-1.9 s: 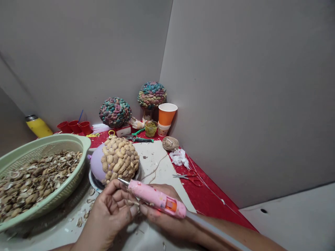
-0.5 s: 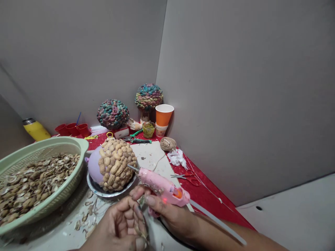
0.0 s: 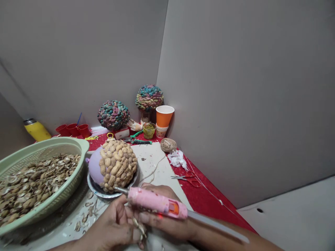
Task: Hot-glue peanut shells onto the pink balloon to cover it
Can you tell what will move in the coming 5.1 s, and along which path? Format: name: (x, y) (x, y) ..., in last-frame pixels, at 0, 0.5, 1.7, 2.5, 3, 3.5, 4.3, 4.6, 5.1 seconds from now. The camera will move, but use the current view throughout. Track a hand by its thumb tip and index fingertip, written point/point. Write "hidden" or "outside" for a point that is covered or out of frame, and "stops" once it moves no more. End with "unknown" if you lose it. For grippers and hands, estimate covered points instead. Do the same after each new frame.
pink hot glue gun: (157, 203) (157, 208) (158, 196) (159, 198) (166, 191) (163, 206) stops
peanut shell half: (140, 229) (140, 235) (139, 221) (138, 222) (131, 218) (118, 191) stops
left hand: (148, 237)/(144, 210) (143, 243)/(141, 219) (139, 221)/(139, 207) (138, 221)/(143, 202) (128, 222)/(125, 204) (119, 192)/(112, 180) (121, 192)/(112, 182) (122, 195)/(112, 185) (120, 195)/(112, 184)
right hand: (138, 216)/(136, 215) (138, 222)/(141, 221) (138, 206)/(140, 204) (136, 211)/(141, 207) (151, 204)/(145, 198) (156, 228)/(153, 212) (144, 233)/(153, 213) (143, 223)/(155, 217) (143, 221)/(156, 216)

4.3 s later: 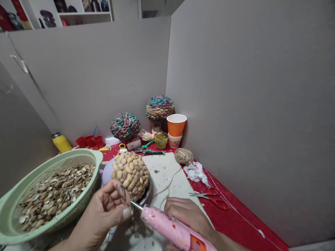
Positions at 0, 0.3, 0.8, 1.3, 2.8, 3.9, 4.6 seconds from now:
peanut shell half: (130, 206) (130, 206) (130, 206) (130, 206) (129, 202) (126, 199) (129, 201)
left hand: (133, 208)/(124, 196) (133, 211)/(124, 199) (132, 211)/(124, 198) (133, 211)/(122, 200) (129, 205)/(120, 195) (127, 201)/(117, 190) (127, 203)/(120, 194)
right hand: outside/(168, 237) (156, 247)/(170, 241) (156, 244)/(172, 240) (161, 243)/(172, 239) (166, 239)/(180, 241) (161, 237)/(179, 243) (161, 239)/(177, 241)

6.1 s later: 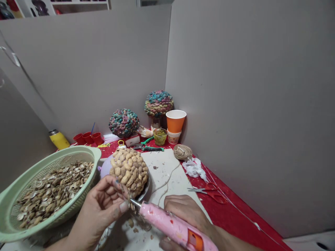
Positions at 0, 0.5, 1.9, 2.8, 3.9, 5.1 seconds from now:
peanut shell half: (130, 202) (129, 201) (129, 200) (126, 195) (124, 192) (121, 189)
left hand: (128, 201)/(118, 191) (128, 202)/(119, 191) (132, 202)/(120, 194) (130, 199)/(118, 192) (124, 194)/(113, 187) (120, 192)/(112, 185)
right hand: (163, 239)/(176, 236) (155, 237)/(172, 234) (161, 240)/(175, 235) (156, 236)/(175, 237) (157, 237)/(174, 235) (158, 231)/(175, 233)

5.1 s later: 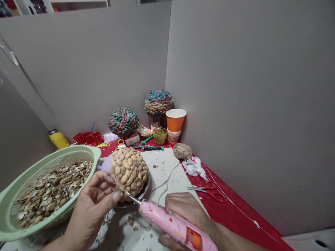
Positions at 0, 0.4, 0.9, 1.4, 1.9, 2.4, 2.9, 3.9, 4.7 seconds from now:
pink hot glue gun: (175, 225) (175, 225) (183, 196) (168, 173) (165, 169) stops
peanut shell half: (121, 188) (120, 188) (96, 184) (101, 182) (103, 184) (111, 179) (107, 180) (111, 177) (110, 178)
balloon partly covered with peanut shells: (124, 171) (124, 171) (124, 171) (124, 171) (124, 171) (125, 178) stops
left hand: (120, 191)/(111, 184) (120, 191)/(112, 185) (90, 186)/(76, 174) (104, 183)/(97, 180) (106, 186)/(102, 184) (112, 179)/(110, 182) (106, 182)/(108, 181) (111, 181)/(111, 175) (107, 185)/(113, 175)
right hand: (158, 229)/(175, 231) (158, 234)/(173, 232) (164, 191)/(181, 201) (171, 179)/(175, 177) (155, 159)/(158, 157) (125, 151)/(125, 152) (127, 154)/(125, 153) stops

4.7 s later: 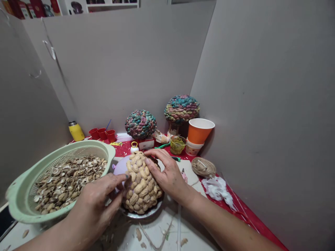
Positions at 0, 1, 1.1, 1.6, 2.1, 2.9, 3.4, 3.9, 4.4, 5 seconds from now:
left hand: (123, 189)/(132, 180) (125, 187)/(127, 178) (126, 187)/(128, 178) (126, 187)/(129, 176) (126, 191)/(130, 177) (115, 172)/(110, 153) (120, 172)/(119, 155) (123, 174)/(123, 155) (124, 175)/(124, 157) (125, 176)/(126, 158)
right hand: (147, 159)/(144, 158) (147, 159)/(144, 157) (147, 159)/(144, 157) (142, 168)/(142, 153) (135, 185)/(125, 180) (138, 188)/(129, 179) (138, 190)/(131, 175) (138, 191)/(130, 177) (141, 189)/(128, 187) (142, 195)/(128, 192)

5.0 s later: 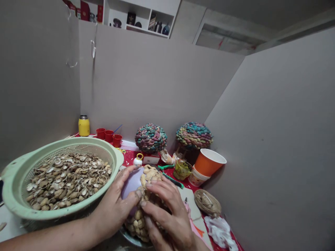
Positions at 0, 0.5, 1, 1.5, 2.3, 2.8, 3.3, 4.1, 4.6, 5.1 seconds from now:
left hand: (138, 188)/(139, 168) (140, 188)/(139, 168) (140, 191)/(139, 169) (139, 194)/(139, 169) (139, 195)/(140, 170) (131, 187)/(131, 166) (130, 204)/(130, 172) (133, 247)/(135, 198) (117, 222)/(123, 201) outside
right hand: (154, 216)/(142, 208) (158, 202)/(155, 184) (157, 202)/(153, 183) (157, 202)/(153, 185) (157, 202)/(153, 185) (171, 178)/(165, 167) (170, 170)/(164, 162) (171, 167)/(162, 162) (169, 167)/(159, 162) (182, 163)/(171, 158)

